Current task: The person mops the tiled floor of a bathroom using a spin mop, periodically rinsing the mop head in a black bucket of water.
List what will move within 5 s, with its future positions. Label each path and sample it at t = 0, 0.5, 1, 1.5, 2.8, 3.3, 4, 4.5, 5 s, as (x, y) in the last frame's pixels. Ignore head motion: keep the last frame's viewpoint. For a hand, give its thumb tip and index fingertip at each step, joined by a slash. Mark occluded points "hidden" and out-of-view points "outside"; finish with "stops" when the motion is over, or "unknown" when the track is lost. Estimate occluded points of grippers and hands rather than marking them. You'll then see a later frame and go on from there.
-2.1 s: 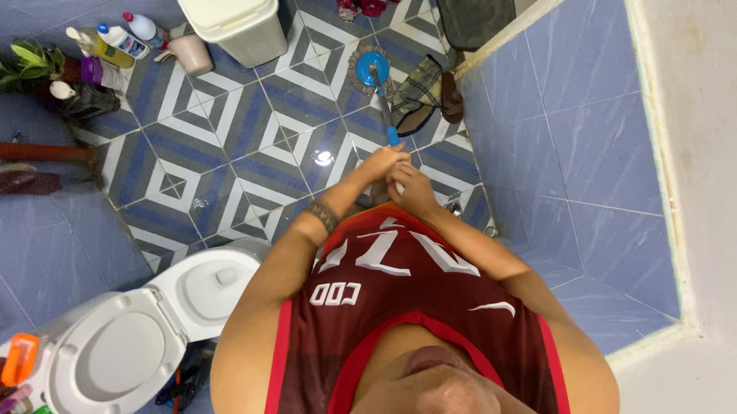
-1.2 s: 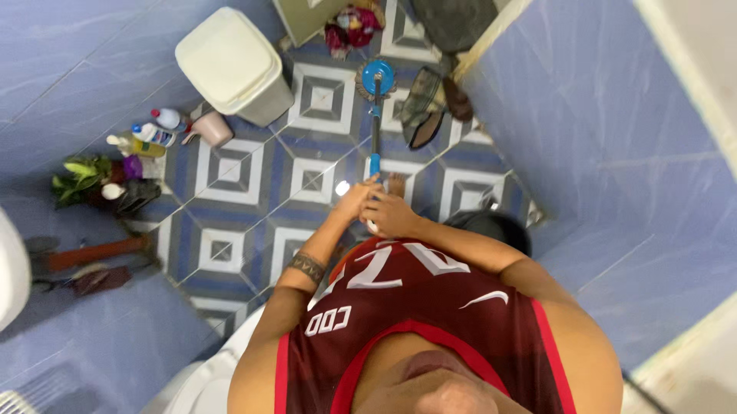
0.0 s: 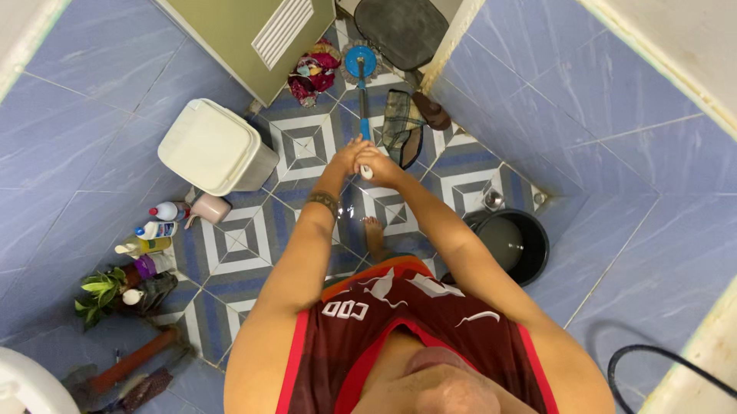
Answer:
blue spin mop: (363, 99) (351, 192) (350, 211) (342, 277) (402, 243) (352, 274) (464, 217) (414, 218) (411, 195)
left hand: (382, 160)/(376, 127) (362, 276)/(367, 260) (344, 279)/(352, 265) (337, 356)/(348, 347) (361, 295)/(368, 297) (311, 303)/(323, 302) (410, 249)/(426, 243) (347, 251)/(355, 253) (343, 217)/(362, 221)
right hand: (362, 176)/(359, 171) (350, 310)/(344, 303) (328, 305)/(326, 300) (311, 407)/(315, 403) (326, 335)/(329, 321) (273, 334)/(274, 332) (393, 251)/(394, 250) (323, 258)/(324, 255) (321, 211)/(322, 211)

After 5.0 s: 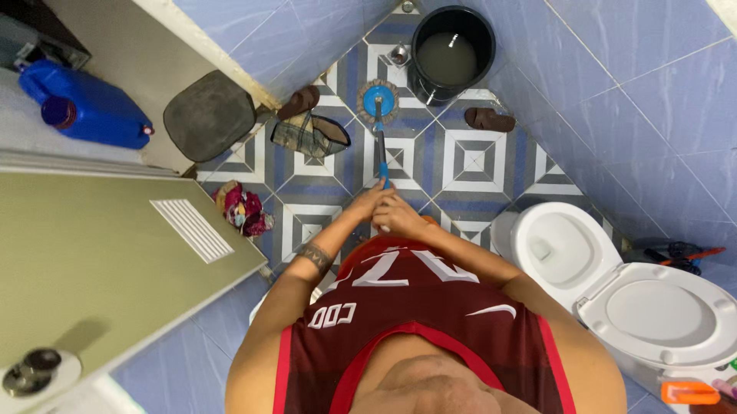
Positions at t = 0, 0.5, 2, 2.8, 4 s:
blue spin mop: (380, 138) (380, 45) (364, 151) (383, 172) (445, 222)
left hand: (387, 210)/(395, 192) (378, 114)/(385, 99) (381, 207)/(378, 211) (399, 251)/(395, 244) (465, 205)/(461, 195)
right hand: (378, 229)/(379, 228) (355, 128)/(356, 125) (347, 251)/(345, 248) (384, 267)/(383, 264) (460, 253)/(471, 251)

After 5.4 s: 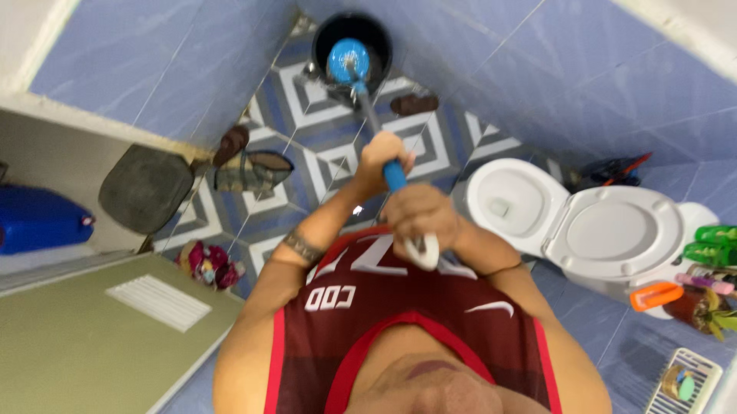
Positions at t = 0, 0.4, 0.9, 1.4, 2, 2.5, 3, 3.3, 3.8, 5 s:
blue spin mop: (368, 112) (354, 119) (372, 136) (358, 129) (371, 153) (342, 177) (310, 188) (303, 179) (291, 171) (311, 193)
left hand: (413, 158)/(399, 163) (380, 158)/(369, 155) (419, 170)/(403, 176) (381, 156)/(372, 154) (431, 198)/(422, 194) (418, 219)/(412, 216) (352, 208)/(349, 203) (355, 202)/(351, 195) (339, 213)/(335, 213) (359, 232)/(361, 226)
right hand: (391, 240)/(401, 239) (356, 202)/(358, 196) (400, 254)/(409, 251) (362, 203)/(366, 195) (432, 288)/(445, 284) (433, 299)/(453, 303) (354, 252)/(354, 244) (327, 221)/(333, 218) (330, 250)/(333, 248) (349, 263)/(346, 264)

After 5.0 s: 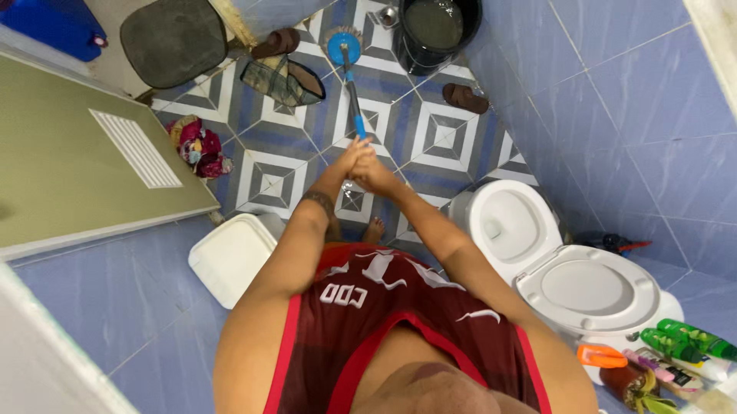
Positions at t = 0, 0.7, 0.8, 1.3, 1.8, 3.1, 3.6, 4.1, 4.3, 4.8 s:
blue spin mop: (352, 92) (335, 101) (338, 88) outside (332, 45) (303, 49) (294, 25) (244, 5) (243, 0) outside
left hand: (375, 158)/(380, 154) (351, 178)/(359, 170) (354, 157)/(360, 152) (367, 69)/(371, 59) (343, 132)/(351, 127) (328, 123)/(333, 119) (321, 114)/(325, 110) (253, 90)/(257, 94) (245, 86)/(252, 87) (255, 53)/(257, 53)
right hand: (353, 178)/(350, 177) (325, 180)/(321, 177) (329, 161)/(327, 157) (345, 58)/(342, 53) (324, 148)/(321, 147) (307, 136)/(304, 133) (295, 131)/(290, 129) (210, 100)/(207, 99) (206, 91)/(203, 87) (217, 57)/(212, 49)

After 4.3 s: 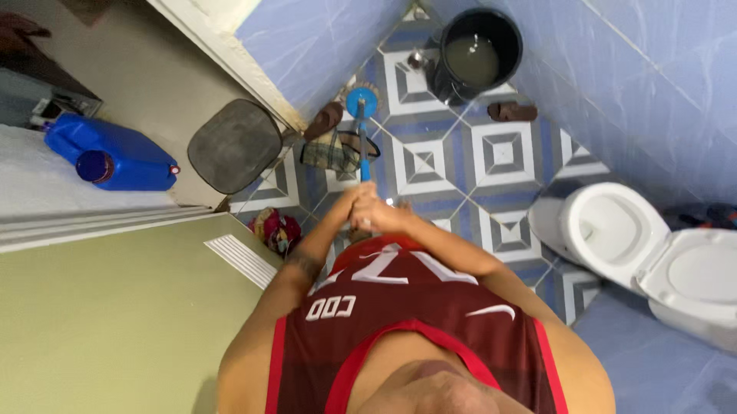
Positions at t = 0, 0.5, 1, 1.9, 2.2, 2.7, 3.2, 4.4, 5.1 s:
blue spin mop: (363, 138) (367, 100) (382, 42) (361, 85) (381, 89) (398, 186) (437, 201) (525, 153) (542, 152)
left hand: (372, 204)/(377, 202) (365, 169)/(367, 168) (361, 112)/(364, 110) (341, 155)/(352, 148) (362, 165)/(373, 161) (372, 259)/(394, 245) (390, 249)/(400, 246) (447, 179)/(454, 187) (456, 192)/(475, 196)
right hand: (358, 227)/(356, 226) (343, 187)/(339, 183) (343, 129)/(340, 125) (305, 161)/(305, 157) (338, 165)/(335, 162) (362, 249)/(357, 246) (382, 244)/(382, 243) (435, 172)/(439, 163) (454, 188)/(460, 180)

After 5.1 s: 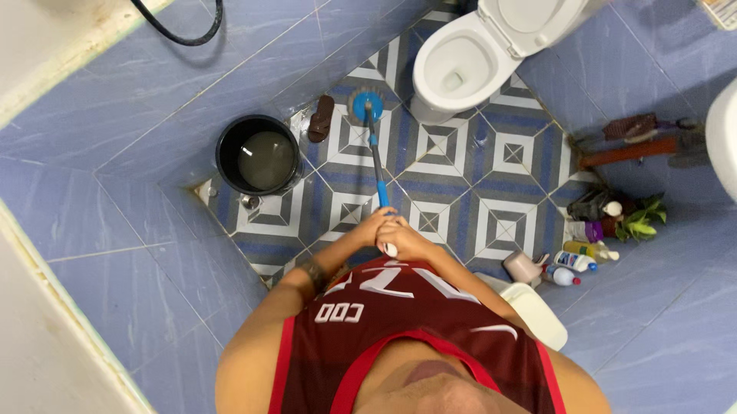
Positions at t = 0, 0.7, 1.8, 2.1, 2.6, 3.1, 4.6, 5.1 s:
blue spin mop: (375, 154) (381, 99) (383, 145) (413, 195) (446, 203) (446, 227) (563, 102) (546, 116)
left hand: (393, 241)/(402, 221) (379, 193)/(393, 184) (365, 229)/(377, 222) (378, 268)/(387, 265) (413, 256)/(433, 243) (409, 286)/(423, 278) (525, 173)/(543, 167) (487, 203)/(510, 193)
right hand: (392, 254)/(386, 251) (368, 188)/(368, 186) (348, 228)/(350, 224) (358, 268)/(362, 266) (394, 261)/(397, 253) (399, 289)/(407, 292) (535, 153)/(543, 155) (499, 199)/(505, 196)

